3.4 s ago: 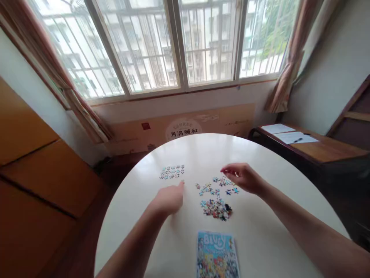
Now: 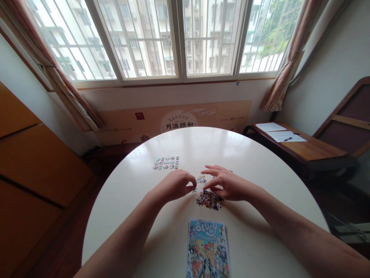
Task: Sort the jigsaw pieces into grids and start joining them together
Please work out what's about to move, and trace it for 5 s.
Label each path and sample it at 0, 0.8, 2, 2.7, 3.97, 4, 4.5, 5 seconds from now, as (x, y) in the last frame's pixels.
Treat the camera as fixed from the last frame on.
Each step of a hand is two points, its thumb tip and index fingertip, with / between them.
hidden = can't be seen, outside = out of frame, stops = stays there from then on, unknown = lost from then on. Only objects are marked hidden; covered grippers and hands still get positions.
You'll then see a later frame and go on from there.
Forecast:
light blue patterned jigsaw piece: (203, 190) (212, 182) (207, 175) hidden (176, 174) stops
left hand: (192, 188)/(196, 191) (195, 191)/(199, 193) (204, 180)/(204, 178) (158, 177)/(159, 177) (176, 174)/(172, 182) (176, 173)/(172, 182) (175, 172)/(173, 179) (176, 170)/(173, 179)
right hand: (214, 190)/(204, 192) (214, 181)/(213, 182) (211, 177)/(208, 179) (211, 178)/(210, 180) (213, 179)/(209, 181) (213, 179)/(209, 181) (213, 179)/(209, 182) (222, 189)/(213, 195)

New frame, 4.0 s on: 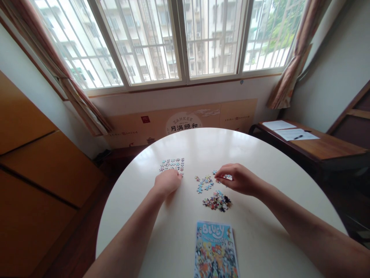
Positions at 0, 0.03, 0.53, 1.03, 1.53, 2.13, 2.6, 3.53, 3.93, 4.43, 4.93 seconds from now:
blue and white jigsaw piece: hidden hidden hidden (220, 193) (226, 191) (231, 192) (236, 197) (209, 178) (171, 170) (171, 176) (177, 174)
left hand: (181, 175)/(178, 183) (181, 175)/(178, 183) (181, 173)/(179, 181) (182, 171)/(179, 180) (210, 192)/(208, 192) (203, 186)/(201, 189) (200, 180)/(199, 183) (211, 181)/(210, 184) (171, 168)/(168, 174) (169, 177)/(163, 182) (175, 174)/(170, 181)
right hand: (218, 180)/(215, 182) (219, 180)/(215, 182) (219, 180)/(215, 183) (228, 190)/(219, 196) (233, 190)/(228, 195) (237, 195)/(229, 193) (242, 200)/(238, 198) (213, 182)/(208, 178) (219, 177)/(213, 177) (219, 178)/(212, 179) (219, 180)/(213, 181)

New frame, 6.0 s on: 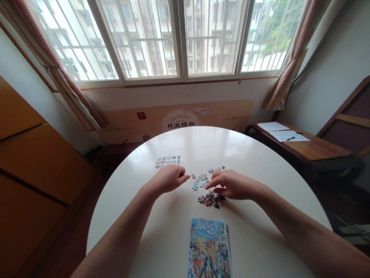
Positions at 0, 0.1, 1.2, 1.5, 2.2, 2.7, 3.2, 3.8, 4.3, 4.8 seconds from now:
colorful jigsaw piece: hidden (210, 193) (215, 186) (209, 181) (176, 167) (164, 174) (167, 173) hidden hidden hidden
left hand: (189, 177)/(178, 183) (194, 182)/(183, 187) (205, 194)/(198, 197) (207, 184)/(205, 186) (175, 167)/(172, 174) (164, 173)/(159, 180) (166, 171)/(160, 179) (171, 167)/(164, 176) (192, 180)/(182, 187) (192, 181)/(182, 188)
right hand: (216, 192)/(205, 192) (216, 193)/(208, 194) (221, 187)/(216, 191) (212, 183)/(208, 183) (213, 177)/(205, 167) (213, 180)/(205, 178) (213, 181)/(206, 182) (222, 192)/(214, 191) (226, 194)/(221, 197) (223, 192)/(217, 193)

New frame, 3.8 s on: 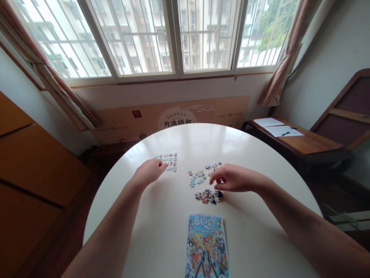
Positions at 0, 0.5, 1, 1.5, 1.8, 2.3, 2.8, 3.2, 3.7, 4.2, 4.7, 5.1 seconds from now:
dark patterned jigsaw piece: (220, 195) (219, 192) (217, 190) (214, 183) (210, 181) (152, 164) (149, 175) (155, 172) stops
left hand: (167, 165)/(160, 174) (189, 178)/(179, 184) (189, 179)/(179, 186) (198, 178)/(192, 185) (212, 186)/(212, 190) (151, 162)/(151, 165) (145, 172)/(140, 179) (153, 171)/(145, 176) (156, 170)/(147, 176) (152, 163)/(146, 176) (191, 172)/(178, 181) (192, 174)/(179, 182)
right hand: (218, 188)/(211, 188) (222, 190)/(217, 193) (220, 188)/(214, 189) (215, 181)/(209, 177) (212, 185)/(206, 179) (212, 177)/(206, 178) (213, 177)/(207, 179) (212, 177)/(207, 178) (212, 177)/(207, 179) (213, 176)/(207, 178) (221, 189)/(213, 185) (220, 184)/(217, 186)

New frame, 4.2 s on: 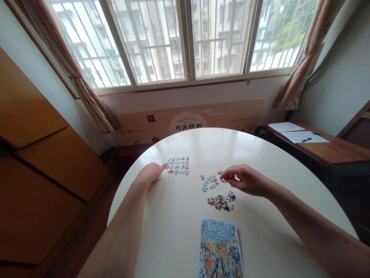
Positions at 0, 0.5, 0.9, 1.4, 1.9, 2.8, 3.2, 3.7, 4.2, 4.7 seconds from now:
dark multicolored jigsaw piece: hidden hidden (230, 189) (220, 178) (163, 173) (162, 176) (164, 174) (165, 173) stops
left hand: (166, 165)/(160, 176) (203, 175)/(191, 183) (205, 177)/(192, 184) (221, 183)/(216, 188) (164, 175)/(161, 179) (163, 173)/(155, 180) (164, 175)/(155, 178) (166, 171)/(157, 177) stops
right hand: (226, 181)/(220, 182) (234, 194)/(226, 189) (233, 189)/(230, 191) (220, 178)/(219, 180) (222, 178)/(220, 179) (222, 182)/(219, 185) (222, 183)/(218, 185) (222, 184)/(218, 186) (223, 183)/(219, 185) (230, 184)/(222, 185)

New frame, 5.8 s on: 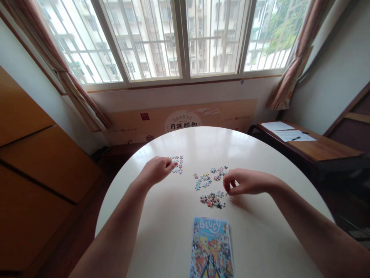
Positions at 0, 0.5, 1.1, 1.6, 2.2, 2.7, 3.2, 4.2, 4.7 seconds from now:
purple-blue jigsaw piece: (227, 193) (212, 178) (172, 176) (179, 179) stops
left hand: (176, 163)/(166, 173) (213, 181)/(212, 184) (173, 175)/(167, 180) (179, 178)/(170, 183) (181, 176)/(169, 183) (167, 169)/(164, 172) (170, 168)/(165, 172) (178, 179)/(180, 178) (180, 171)/(177, 174)
right hand: (232, 192)/(230, 195) (213, 181)/(212, 180) (229, 157)/(224, 156) (225, 164)/(220, 163) (224, 165)/(219, 165) (224, 166)/(218, 166) (228, 159)/(224, 157) (226, 161)/(221, 161) (224, 191)/(216, 192)

